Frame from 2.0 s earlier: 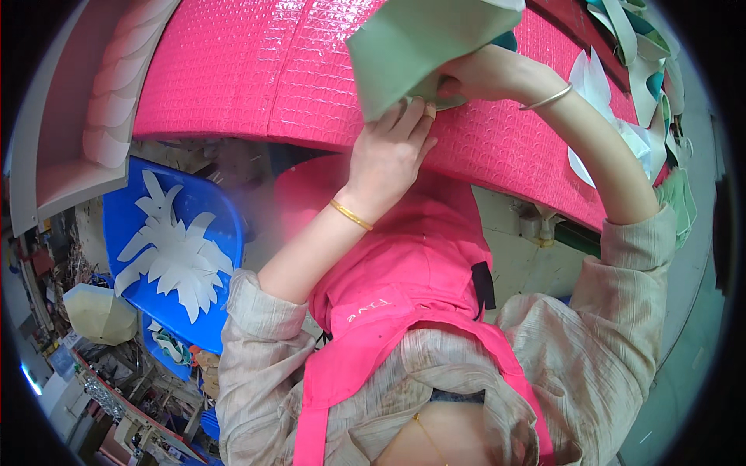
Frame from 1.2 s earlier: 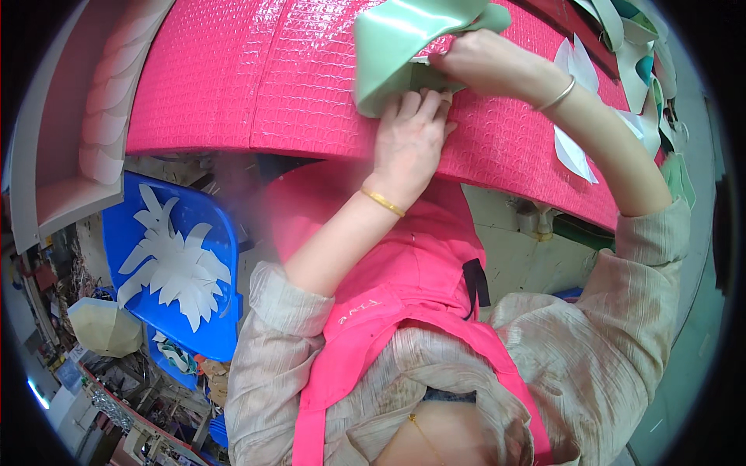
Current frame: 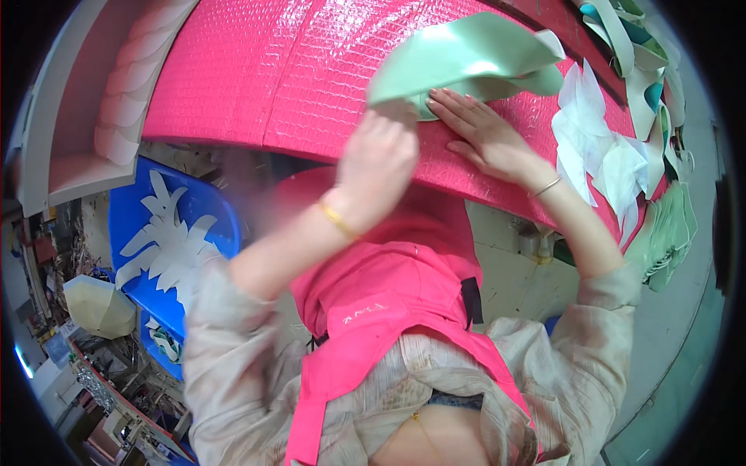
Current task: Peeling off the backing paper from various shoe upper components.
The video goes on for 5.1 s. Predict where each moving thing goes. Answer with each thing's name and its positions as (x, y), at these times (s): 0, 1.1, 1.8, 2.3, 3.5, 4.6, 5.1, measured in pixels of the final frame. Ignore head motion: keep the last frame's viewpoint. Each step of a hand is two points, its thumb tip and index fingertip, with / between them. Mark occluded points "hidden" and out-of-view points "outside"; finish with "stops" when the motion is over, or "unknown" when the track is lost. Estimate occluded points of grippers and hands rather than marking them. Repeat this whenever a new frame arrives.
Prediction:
mint green shoe upper: (460, 61) (435, 67) (463, 38) (481, 57) (481, 109) (498, 111) (509, 100)
left hand: (411, 143)/(411, 115) (444, 167)/(448, 133) (473, 158)/(471, 148) (485, 168)/(479, 143) (483, 179)/(464, 162) (499, 169)/(496, 145) (496, 137)/(506, 112)
right hand: (447, 140)/(431, 101) (508, 169)/(510, 165) (517, 158)/(508, 151) (499, 170)/(520, 137) (466, 66)/(510, 96) (465, 13)/(498, 44) outside

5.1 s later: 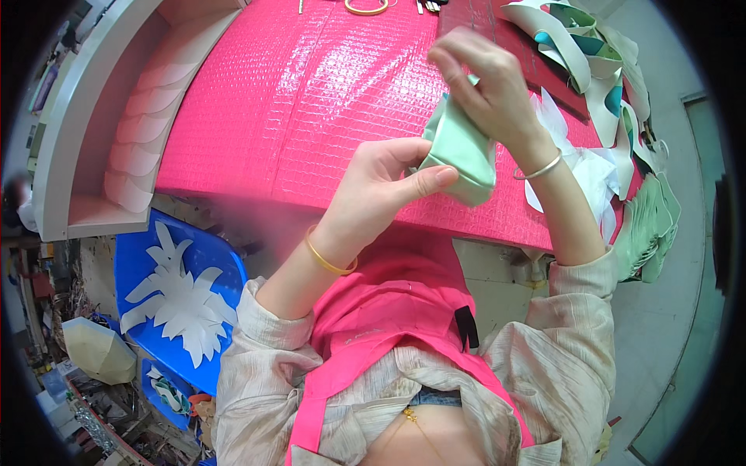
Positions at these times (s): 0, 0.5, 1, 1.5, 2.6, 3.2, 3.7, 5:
mint green shoe upper: (459, 149) (436, 125) (406, 140) (404, 142) (409, 153) (417, 159) (438, 159) (435, 137)
left hand: (450, 178)/(458, 158) (414, 227)/(431, 219) (440, 188)/(446, 171) (438, 200)/(437, 192) (401, 186)/(398, 183) (383, 143)/(389, 154) (427, 112)/(426, 121) (414, 153)/(403, 143)
right hand: (437, 50)/(448, 56) (460, 191)/(456, 177) (445, 197)/(453, 191) (443, 196)/(451, 194) (435, 201)/(432, 190) (445, 206)/(450, 191) (475, 200)/(420, 156) (475, 151)/(453, 112)

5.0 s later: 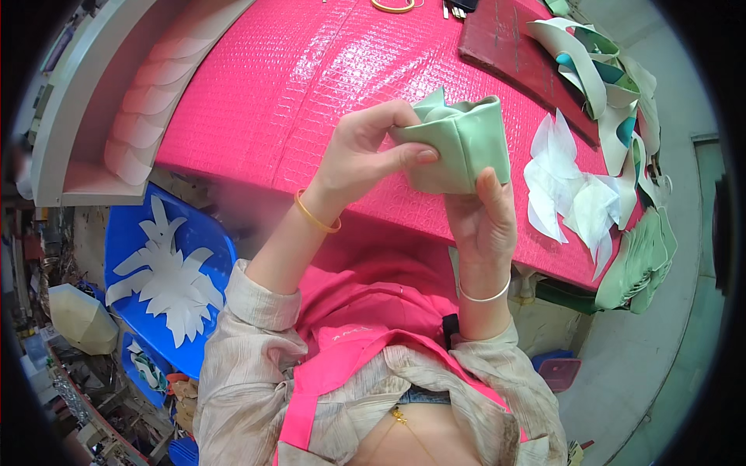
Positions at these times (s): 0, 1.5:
mint green shoe upper: (457, 146) (478, 169)
left hand: (433, 159)/(423, 147) (456, 230)/(464, 212)
right hand: (497, 167)/(479, 123) (513, 200)/(496, 176)

